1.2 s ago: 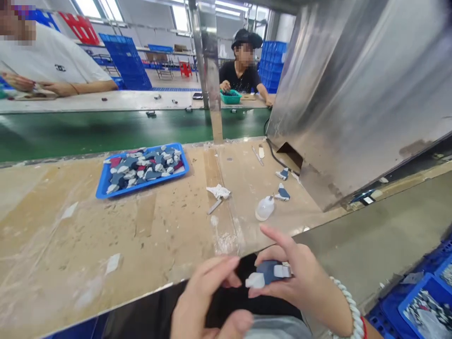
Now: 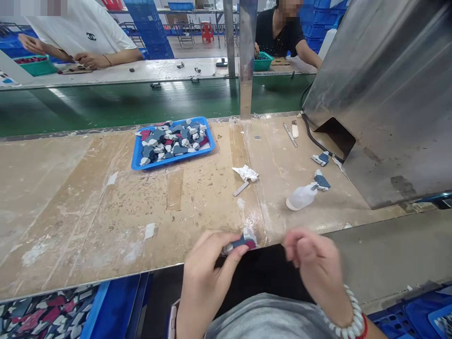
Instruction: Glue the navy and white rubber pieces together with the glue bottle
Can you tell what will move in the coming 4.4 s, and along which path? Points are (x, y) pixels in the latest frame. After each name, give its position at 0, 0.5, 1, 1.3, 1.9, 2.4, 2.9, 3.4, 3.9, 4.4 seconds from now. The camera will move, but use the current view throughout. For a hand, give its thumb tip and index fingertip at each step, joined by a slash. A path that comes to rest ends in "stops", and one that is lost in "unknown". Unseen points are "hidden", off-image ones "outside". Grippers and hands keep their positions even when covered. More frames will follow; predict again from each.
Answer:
translucent glue bottle: (302, 197) (296, 201) (316, 204) (319, 225) (297, 241) (299, 267) (312, 226) (316, 229) (310, 231) (304, 234)
navy and white rubber piece: (239, 245) (247, 231) (248, 236) (248, 236) (248, 237) (249, 236) (244, 229) (254, 232) (252, 226) (249, 225)
left hand: (242, 245)/(243, 243) (242, 239)/(247, 236) (239, 244)/(250, 244) (238, 246)/(250, 245) (239, 247)/(250, 244) (239, 247)/(249, 246) (236, 241)/(246, 243) (254, 241)/(256, 239) (247, 231)/(250, 236) (244, 226)/(248, 236)
right hand: (295, 238)/(287, 251) (283, 211)/(287, 199) (320, 207)/(315, 199) (328, 226)/(315, 223) (284, 256)/(284, 234) (301, 302)/(295, 258) (309, 225)/(304, 219) (310, 228)/(303, 223) (300, 235)/(299, 227) (289, 248)/(290, 227)

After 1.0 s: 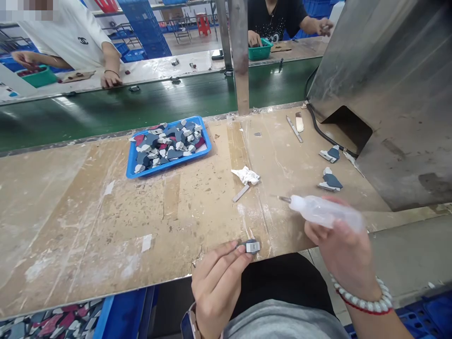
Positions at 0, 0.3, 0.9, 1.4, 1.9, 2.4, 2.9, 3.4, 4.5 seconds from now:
translucent glue bottle: (326, 214) (332, 249) (305, 265) (309, 301) (324, 246) (331, 251) (325, 253) (319, 262) (306, 205)
navy and white rubber piece: (250, 247) (250, 247) (250, 247) (251, 246) (245, 240) (256, 243) (254, 237) (251, 235) (245, 242)
left hand: (241, 255)/(252, 258) (240, 257)/(252, 258) (241, 258)/(252, 257) (241, 258)/(251, 258) (236, 253)/(247, 257) (256, 255)/(258, 251) (248, 243)/(252, 248) (245, 237)/(250, 248) (238, 249)/(243, 237)
right hand: (331, 216)/(324, 204) (343, 245)/(326, 236) (290, 277)/(290, 248) (312, 335)/(303, 280) (319, 238)/(312, 230) (320, 243)/(312, 234) (308, 252)/(307, 239) (295, 271)/(296, 243) (294, 211)/(305, 182)

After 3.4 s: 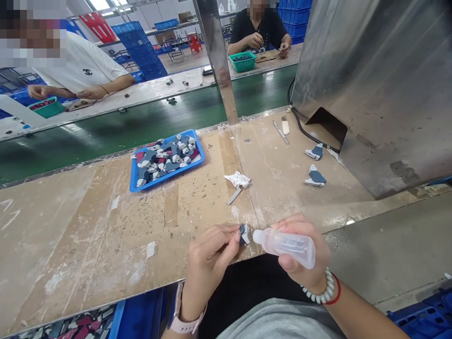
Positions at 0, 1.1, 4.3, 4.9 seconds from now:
translucent glue bottle: (285, 246) (286, 201) (273, 211) (273, 211)
navy and white rubber piece: (244, 234) (238, 241) (223, 241) (230, 237)
left hand: (238, 236)/(243, 246) (232, 247)/(237, 236) (236, 258)/(246, 237) (243, 250)/(248, 240)
right hand: (276, 260)/(279, 235) (281, 208)/(291, 181) unknown

